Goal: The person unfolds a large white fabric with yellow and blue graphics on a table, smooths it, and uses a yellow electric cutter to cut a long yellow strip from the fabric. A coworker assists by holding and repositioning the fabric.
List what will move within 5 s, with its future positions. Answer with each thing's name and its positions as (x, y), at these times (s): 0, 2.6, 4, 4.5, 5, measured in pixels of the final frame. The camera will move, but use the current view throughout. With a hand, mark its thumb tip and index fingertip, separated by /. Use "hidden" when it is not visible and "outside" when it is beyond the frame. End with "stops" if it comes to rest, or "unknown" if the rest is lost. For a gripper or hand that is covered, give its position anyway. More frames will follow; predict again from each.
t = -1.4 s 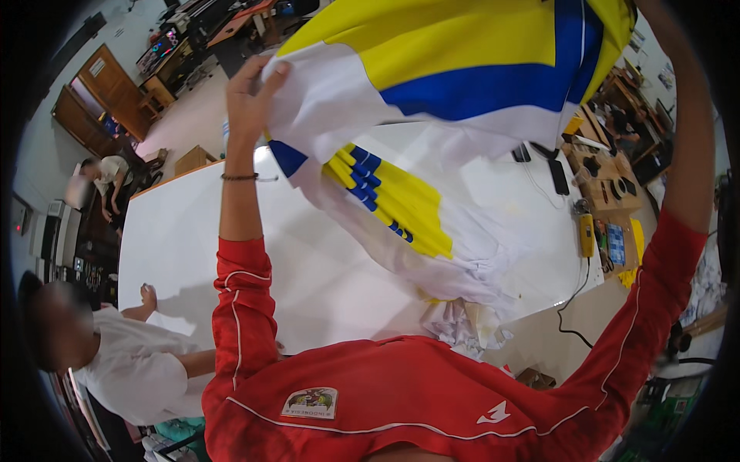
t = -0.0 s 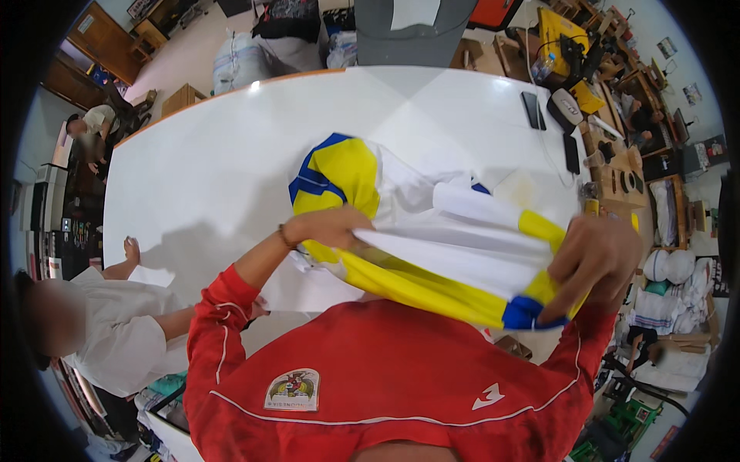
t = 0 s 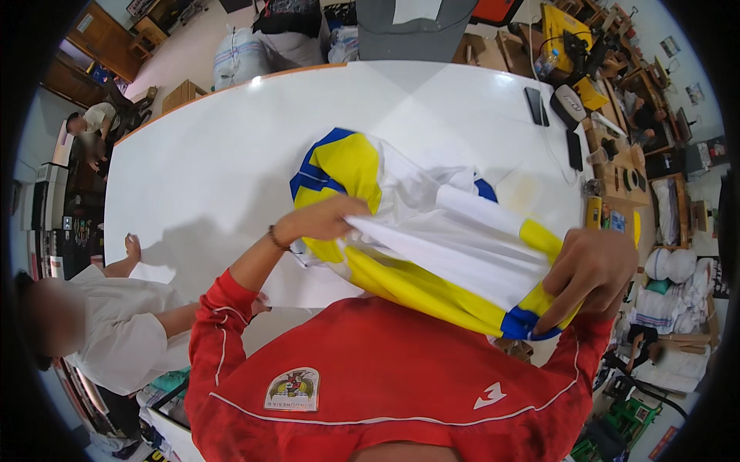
large white fabric with yellow and blue shorts print: (410, 225) (293, 192) (384, 175) (406, 182) (403, 189)
right hand: (565, 318)/(541, 321) (690, 109)/(682, 97) (505, 218)/(518, 214) (512, 230)/(518, 222) (511, 231)/(521, 224)

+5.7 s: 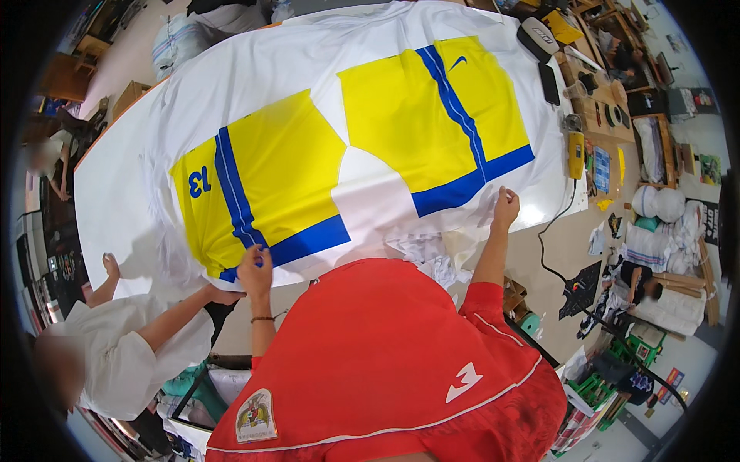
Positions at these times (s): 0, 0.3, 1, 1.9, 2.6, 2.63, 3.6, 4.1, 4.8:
left hand: (267, 252)/(256, 248) (283, 263)/(280, 274) (285, 269)/(286, 282) (272, 277)/(276, 285) (263, 288)/(265, 297) (264, 290)/(265, 298) (267, 293)/(267, 293) (264, 301)/(269, 295) (267, 305)/(271, 299)

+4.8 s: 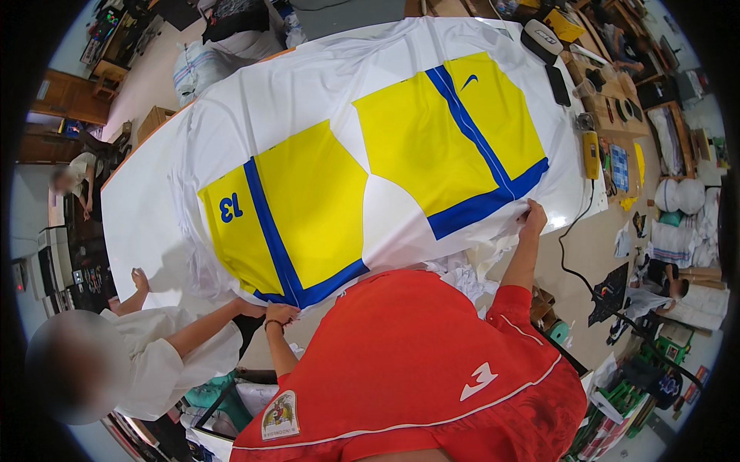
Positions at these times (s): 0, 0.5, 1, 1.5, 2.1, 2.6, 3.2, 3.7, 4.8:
left hand: (294, 315)/(298, 310) (298, 309)/(302, 306) (297, 310)/(302, 306) (298, 309)/(302, 306) (303, 305)/(301, 307) stops

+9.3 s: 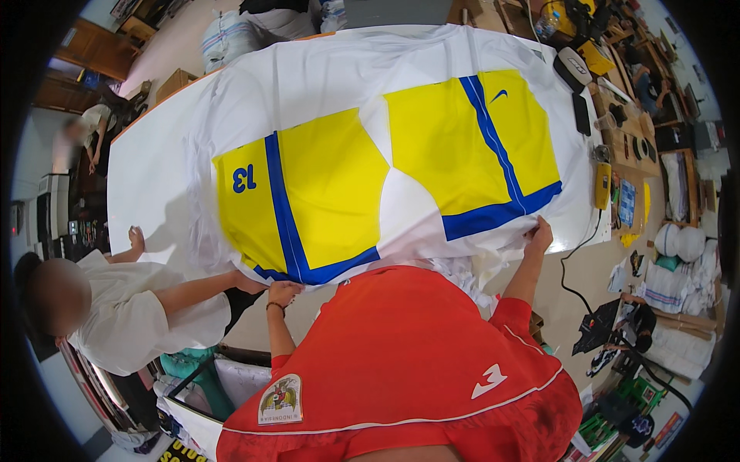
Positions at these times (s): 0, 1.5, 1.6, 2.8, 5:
large white fabric with yellow and blue shorts print: (387, 163) (381, 173) (379, 172) (67, 256) (101, 185)
left hand: (299, 288)/(299, 288) (268, 280)/(266, 273) (263, 277)/(261, 271) (108, 407)/(98, 401) unknown
right hand: (541, 216)/(539, 221) (631, 173)/(633, 167) (633, 168)/(634, 161) unknown

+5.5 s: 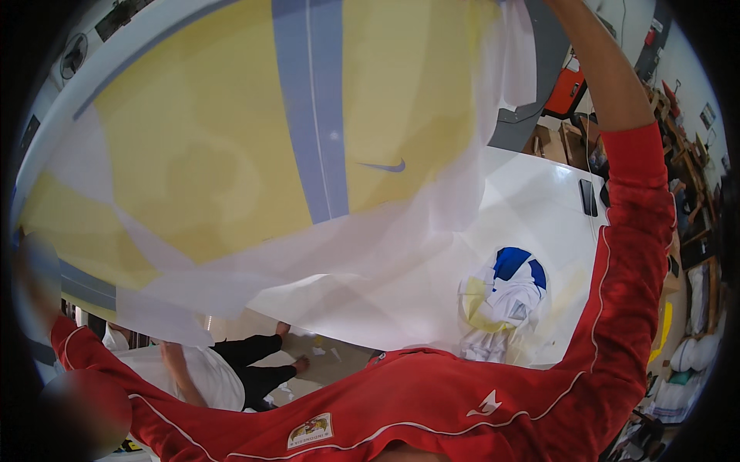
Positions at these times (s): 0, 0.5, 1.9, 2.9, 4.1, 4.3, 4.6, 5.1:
large white fabric with yellow and blue shorts print: (243, 162) (272, 162) (309, 169) (268, 204) (268, 248) (271, 251) stops
right hand: outside outside outside (367, 333)/(346, 311) (374, 236)/(372, 217) (386, 244)/(385, 238) (396, 242)/(399, 244) (376, 232)/(378, 233)

